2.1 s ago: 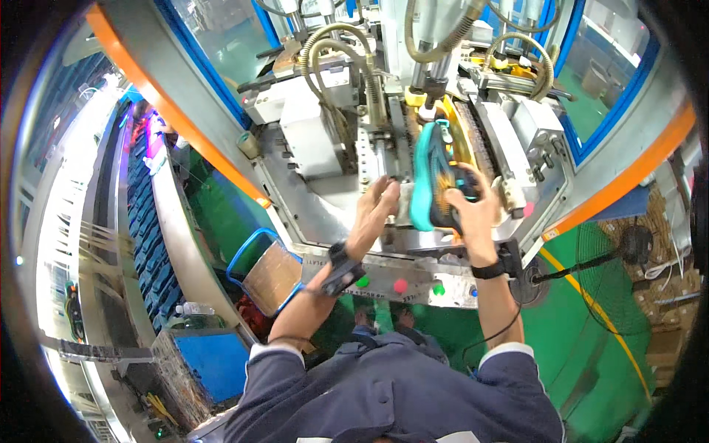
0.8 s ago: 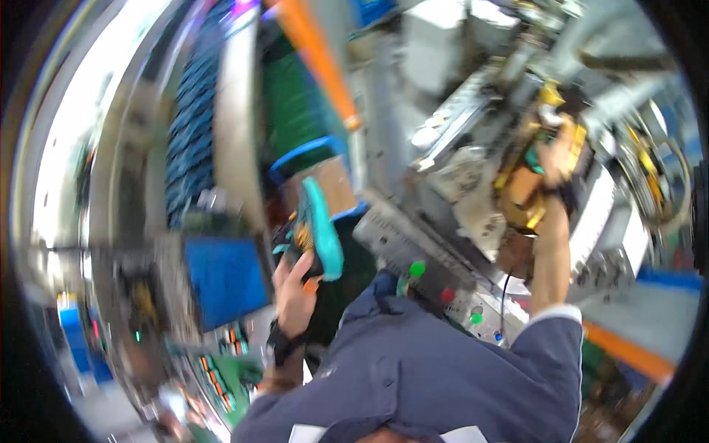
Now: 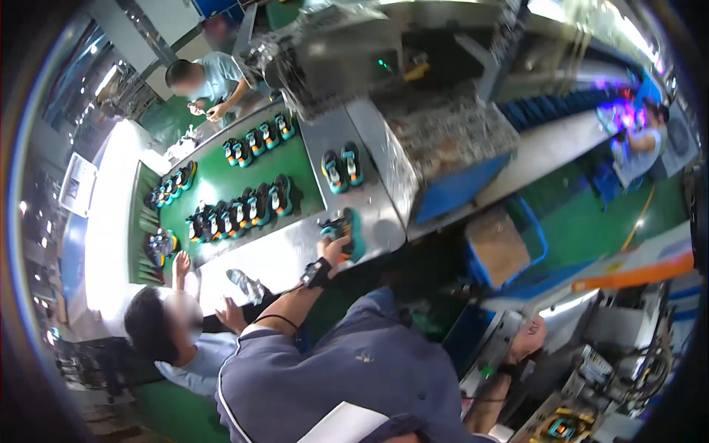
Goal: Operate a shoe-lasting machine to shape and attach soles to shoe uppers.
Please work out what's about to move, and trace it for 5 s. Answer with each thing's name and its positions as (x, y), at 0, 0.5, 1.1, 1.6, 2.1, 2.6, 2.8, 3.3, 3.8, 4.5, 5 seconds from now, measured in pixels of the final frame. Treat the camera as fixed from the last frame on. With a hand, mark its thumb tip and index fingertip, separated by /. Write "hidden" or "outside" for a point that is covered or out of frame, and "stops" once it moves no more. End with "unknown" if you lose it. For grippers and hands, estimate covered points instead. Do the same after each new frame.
black and teal sneaker: (345, 234) (306, 188) (302, 187) stops
black, teal and yellow sneaker: hidden hidden hidden hidden hidden outside outside outside (575, 366) (544, 397) (543, 401)
black and teal sneaker: hidden hidden outside outside (576, 376) outside outside outside outside outside outside
left hand: (350, 237)/(347, 234) (318, 200)/(302, 197) (318, 197)/(300, 192) (348, 159)/(361, 160) (551, 304)/(552, 327) outside outside outside (549, 341)/(552, 332) (524, 361)/(525, 354) (519, 363)/(522, 356)
right hand: (531, 324)/(537, 319) outside outside (386, 2)/outside (548, 374)/(580, 359) outside outside outside (541, 442)/outside (493, 383)/(498, 383) unknown

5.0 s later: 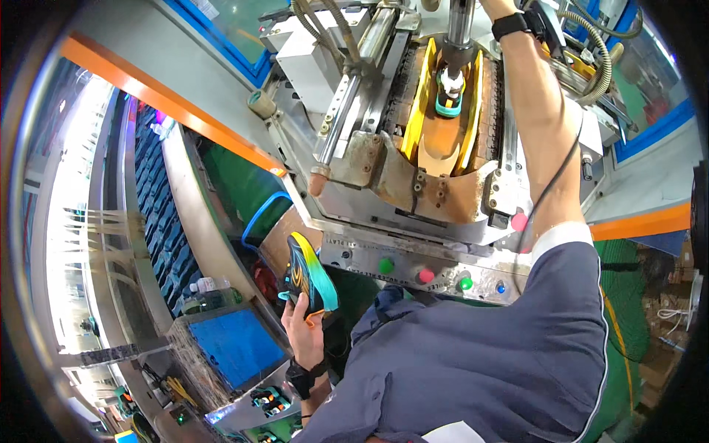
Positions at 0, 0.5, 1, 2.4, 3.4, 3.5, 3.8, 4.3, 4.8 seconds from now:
black, teal and yellow sneaker: (308, 277) (304, 313) (320, 401) (311, 429) stops
black and teal sneaker: hidden hidden hidden hidden (490, 109) (490, 109) (473, 89) (438, 159) (308, 296)
black, teal and yellow sneaker: hidden hidden hidden (131, 410) (524, 205) (532, 203) (574, 208) (489, 106) (476, 94)
left hand: (302, 297)/(301, 285) (308, 332)/(303, 321) (323, 400)/(324, 397) (269, 412)/(265, 401) (462, 165)/(450, 150) (466, 148)/(454, 139) (479, 105)/(458, 86) (427, 180)/(424, 165) (315, 316)/(307, 304)
right hand: outside outside (471, 9)/outside (111, 408)/(111, 402) (522, 229)/(534, 201) (536, 225)/(549, 198) (580, 227)/(596, 210) (493, 90)/(502, 90) (445, 133)/(448, 114)

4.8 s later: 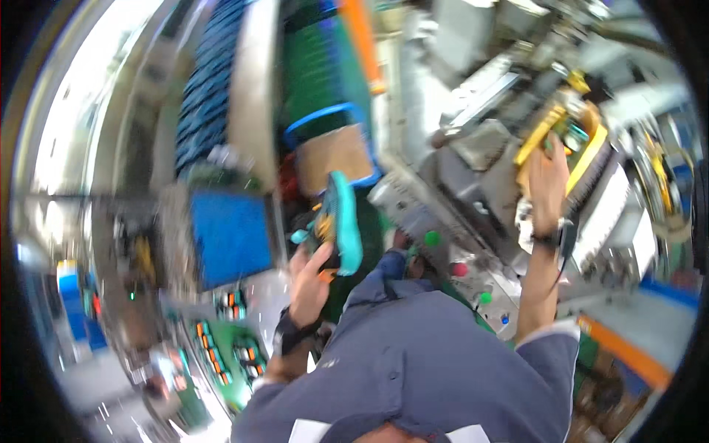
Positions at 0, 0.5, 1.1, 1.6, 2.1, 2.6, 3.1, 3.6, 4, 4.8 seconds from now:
black and teal sneaker: (333, 225) (305, 302) (256, 325) (243, 326) (245, 335) stops
black, teal and yellow sneaker: hidden hidden hidden hidden hidden hidden (626, 295) (602, 184) (597, 185) (388, 241)
black, teal and yellow sneaker: hidden hidden hidden hidden (89, 297) (155, 306) (513, 295) (599, 320) (631, 282) (594, 167)
left hand: (327, 248)/(323, 230) (309, 307)/(309, 302) (260, 328)/(261, 331) (256, 325)/(253, 336) (247, 327)/(242, 339) (188, 313)/(186, 269) (485, 294)/(496, 260) (591, 193)/(580, 165) (580, 177)/(575, 167) (362, 262)/(358, 242)
right hand: (537, 151)/(548, 138) (434, 213)/(432, 207) (223, 153)/(225, 142) (90, 284)/(80, 264) (79, 311)/(68, 299) (140, 309)/(136, 265) (492, 309)/(531, 272) (589, 335)/(604, 330) (633, 285)/(638, 286) (574, 174)/(584, 166)

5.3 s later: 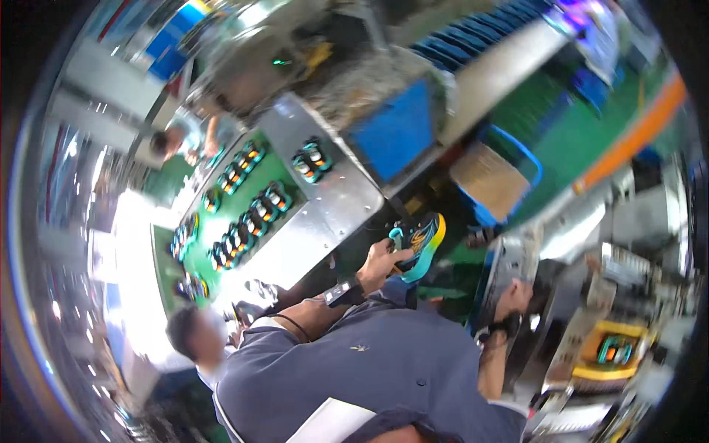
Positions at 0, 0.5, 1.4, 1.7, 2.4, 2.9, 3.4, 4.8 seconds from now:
black, teal and yellow sneaker: (418, 245) (306, 204) (265, 148) stops
black, teal and yellow sneaker: hidden hidden hidden hidden hidden (574, 436) (603, 389) (475, 281)
black and teal sneaker: hidden hidden (221, 26) (235, 14) (328, 75) (540, 379) outside (605, 381)
left hand: (409, 251)/(407, 246) (309, 208)/(308, 209) (279, 162)/(273, 164) (312, 184)/(316, 184) (352, 107)/(367, 76) (542, 362)/(552, 356) (587, 393)/(601, 370) (446, 280)/(451, 264)
right hand: (514, 284)/(516, 280) (480, 90)/(480, 84) (230, 18)/(215, 34) (242, 7)/(236, 2) (335, 90)/(351, 57) (517, 374)/(546, 378) outside (512, 312)/(516, 307)

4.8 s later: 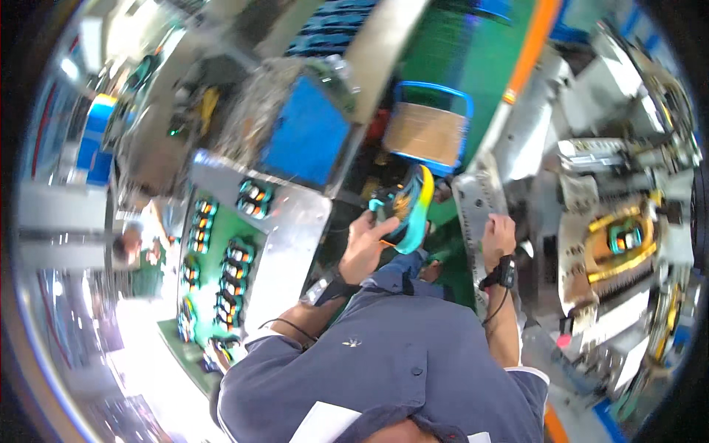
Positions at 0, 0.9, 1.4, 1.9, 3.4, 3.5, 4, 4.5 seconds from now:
black, teal and yellow sneaker: (407, 208) (233, 227) (196, 198) hidden hidden hidden hidden hidden
black, teal and yellow sneaker: hidden hidden hidden hidden (633, 287) (634, 272) (636, 281) (531, 195)
black, teal and yellow sneaker: hidden (151, 69) (188, 20) (138, 67) (573, 389) (572, 389) (628, 292) (627, 247)
left hand: (396, 225)/(395, 209) (251, 222)/(251, 224) (219, 190)/(213, 198) (247, 199)/(248, 189) (616, 281)/(617, 255) (614, 273)/(620, 248) (591, 268)/(593, 261) (467, 215)/(469, 189)
right hand: (492, 223)/(493, 216) (187, 36)/(186, 30) (179, 14)/(194, 9) (122, 68)/(111, 47) (561, 398)/(573, 406) (562, 400)/(572, 408) (634, 291)/(633, 303) (622, 264)/(634, 264)

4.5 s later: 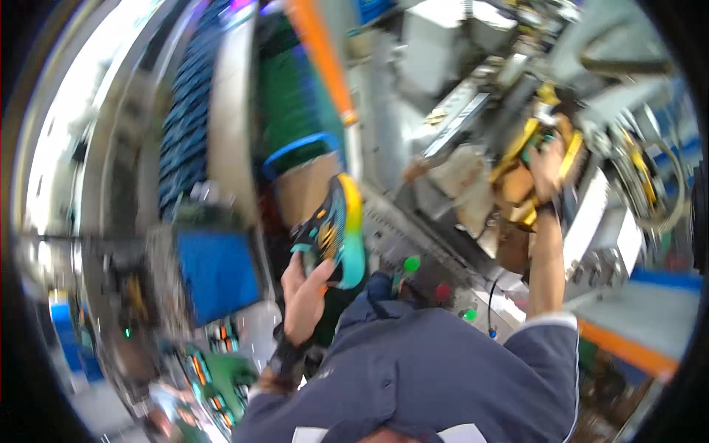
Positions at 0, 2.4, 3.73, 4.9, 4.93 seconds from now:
black, teal and yellow sneaker: (336, 230) (234, 395) hidden hidden hidden
black and teal sneaker: hidden (85, 318) (573, 290) (525, 282) (523, 284)
left hand: (337, 260)/(330, 234) (209, 339)/(208, 330) (558, 273)/(559, 227) (518, 271)/(535, 272) (517, 274)/(534, 274)
right hand: (553, 155)/(565, 145) (84, 328)/(71, 317) (571, 309)/(593, 297) unknown

